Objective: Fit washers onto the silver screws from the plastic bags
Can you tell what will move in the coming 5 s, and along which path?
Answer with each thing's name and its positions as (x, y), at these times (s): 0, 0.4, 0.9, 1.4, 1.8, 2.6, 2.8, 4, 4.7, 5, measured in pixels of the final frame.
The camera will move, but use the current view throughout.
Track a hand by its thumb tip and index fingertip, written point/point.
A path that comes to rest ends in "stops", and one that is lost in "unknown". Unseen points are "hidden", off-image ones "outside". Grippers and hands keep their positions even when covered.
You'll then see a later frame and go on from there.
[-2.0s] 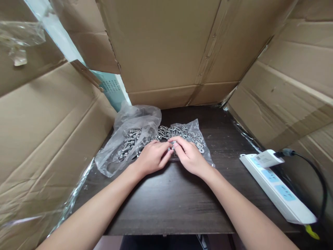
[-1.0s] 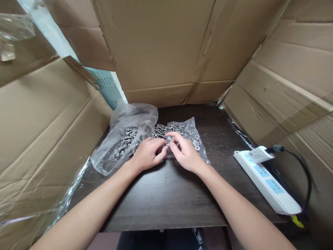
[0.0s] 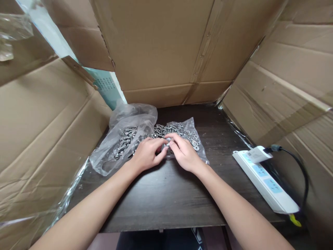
left hand: (166, 148)/(168, 145) (166, 148)/(168, 146) (166, 148)/(168, 145) (166, 148)/(168, 145) (166, 148)/(168, 145) (166, 148)/(167, 146) (167, 149)/(168, 147) (128, 129)/(121, 136) (171, 154)/(171, 148) (176, 160)/(178, 150)
right hand: (171, 142)/(164, 139) (171, 141)/(164, 139) (171, 142)/(165, 138) (170, 142)/(164, 138) (171, 142)/(165, 138) (170, 144)/(164, 138) (170, 142)/(164, 138) (186, 128)/(182, 123) (184, 142)/(181, 141) (180, 143)/(176, 140)

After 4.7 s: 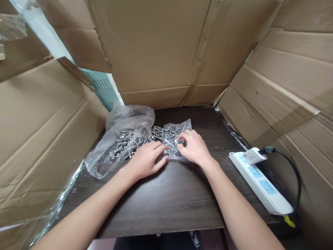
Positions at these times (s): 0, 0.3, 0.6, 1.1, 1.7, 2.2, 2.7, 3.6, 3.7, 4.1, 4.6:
small silver washer: hidden hidden hidden hidden hidden (173, 141) (164, 143) stops
left hand: (167, 156)/(168, 151) (173, 162)/(175, 152) (171, 160)/(172, 151) (165, 150)/(166, 150) (162, 147)/(162, 151) (162, 144)/(165, 144) (161, 144)/(164, 143) (160, 144)/(163, 143) stops
right hand: (181, 144)/(178, 143) (177, 145)/(173, 142) (176, 145)/(172, 143) (169, 148)/(169, 148) (184, 145)/(180, 144) (174, 142)/(171, 143) (166, 144)/(164, 146) (165, 147)/(160, 146) (164, 147)/(162, 146) (164, 147)/(163, 148) (164, 148)/(162, 145)

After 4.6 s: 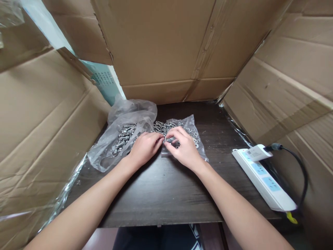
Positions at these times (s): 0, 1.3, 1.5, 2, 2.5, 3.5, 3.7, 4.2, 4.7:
left hand: (162, 139)/(164, 139) (158, 136)/(159, 136) (161, 137)/(163, 137) (162, 136)/(165, 134) (165, 135)/(165, 134) (168, 142)/(169, 132) (167, 142)/(167, 131) (167, 141)/(167, 129) (164, 142)/(167, 133)

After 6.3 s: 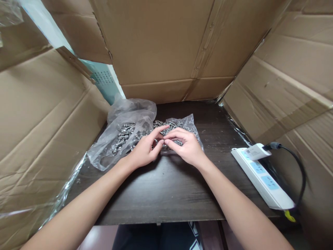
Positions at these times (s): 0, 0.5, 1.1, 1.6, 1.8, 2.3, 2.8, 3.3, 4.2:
left hand: (164, 142)/(169, 127) (165, 141)/(167, 124) (165, 143)/(171, 128) (163, 142)/(169, 127) (164, 142)/(167, 125) (162, 140)/(164, 130) (164, 140)/(165, 136) (164, 138)/(164, 135) (165, 141)/(167, 139)
right hand: (166, 141)/(164, 141) (167, 142)/(163, 134) (166, 137)/(168, 142) (169, 135)/(168, 140) (167, 142)/(164, 141) (170, 136)/(168, 136) (169, 136)/(168, 135) (173, 131)/(169, 138) (169, 134)/(175, 146)

